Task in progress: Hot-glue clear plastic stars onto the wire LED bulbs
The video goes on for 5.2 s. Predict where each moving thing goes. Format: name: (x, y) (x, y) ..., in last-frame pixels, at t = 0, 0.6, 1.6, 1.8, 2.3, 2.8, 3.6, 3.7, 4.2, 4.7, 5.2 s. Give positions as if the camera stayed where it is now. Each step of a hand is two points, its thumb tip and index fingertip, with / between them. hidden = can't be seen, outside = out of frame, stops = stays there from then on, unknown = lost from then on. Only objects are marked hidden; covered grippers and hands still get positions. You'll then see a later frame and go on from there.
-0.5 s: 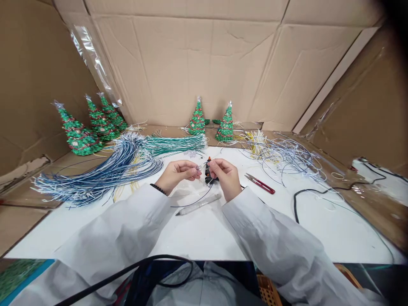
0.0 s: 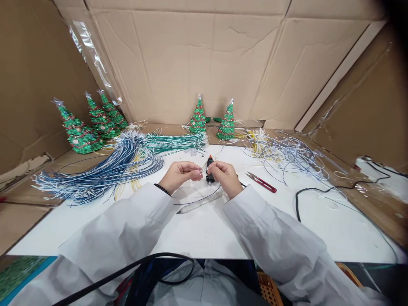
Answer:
black hot glue gun: (210, 171) (210, 171) (210, 171) (210, 171) (210, 171) (210, 171) (214, 171) (215, 171) (216, 154) stops
thin dark LED wire: (204, 196) (206, 196) (206, 197) (206, 197) (199, 193) (273, 150) hidden hidden hidden hidden hidden
clear plastic star: (201, 172) (202, 171) (203, 173) (203, 173) (195, 163) hidden hidden hidden hidden hidden hidden
left hand: (203, 173)/(202, 171) (204, 174)/(202, 172) (205, 174)/(203, 174) (205, 174)/(203, 174) (193, 161)/(192, 162) (169, 146)/(169, 148) (197, 163)/(198, 156) (195, 163)/(196, 159) (190, 160)/(188, 160) (193, 161)/(187, 158) (189, 160)/(187, 159)
right hand: (210, 168)/(209, 173) (209, 170)/(208, 178) (208, 171)/(209, 179) (207, 171)/(209, 178) (206, 166)/(205, 172) (280, 138)/(279, 141) (217, 181)/(219, 171) (217, 179)/(218, 172) (217, 154)/(213, 167) stops

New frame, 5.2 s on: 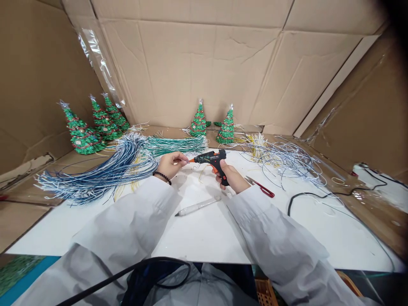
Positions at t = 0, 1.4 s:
clear plastic star: (187, 161) (165, 147)
left hand: (189, 163)/(187, 162) (169, 148)/(164, 148)
right hand: (218, 156)/(213, 172) (212, 172)/(214, 165)

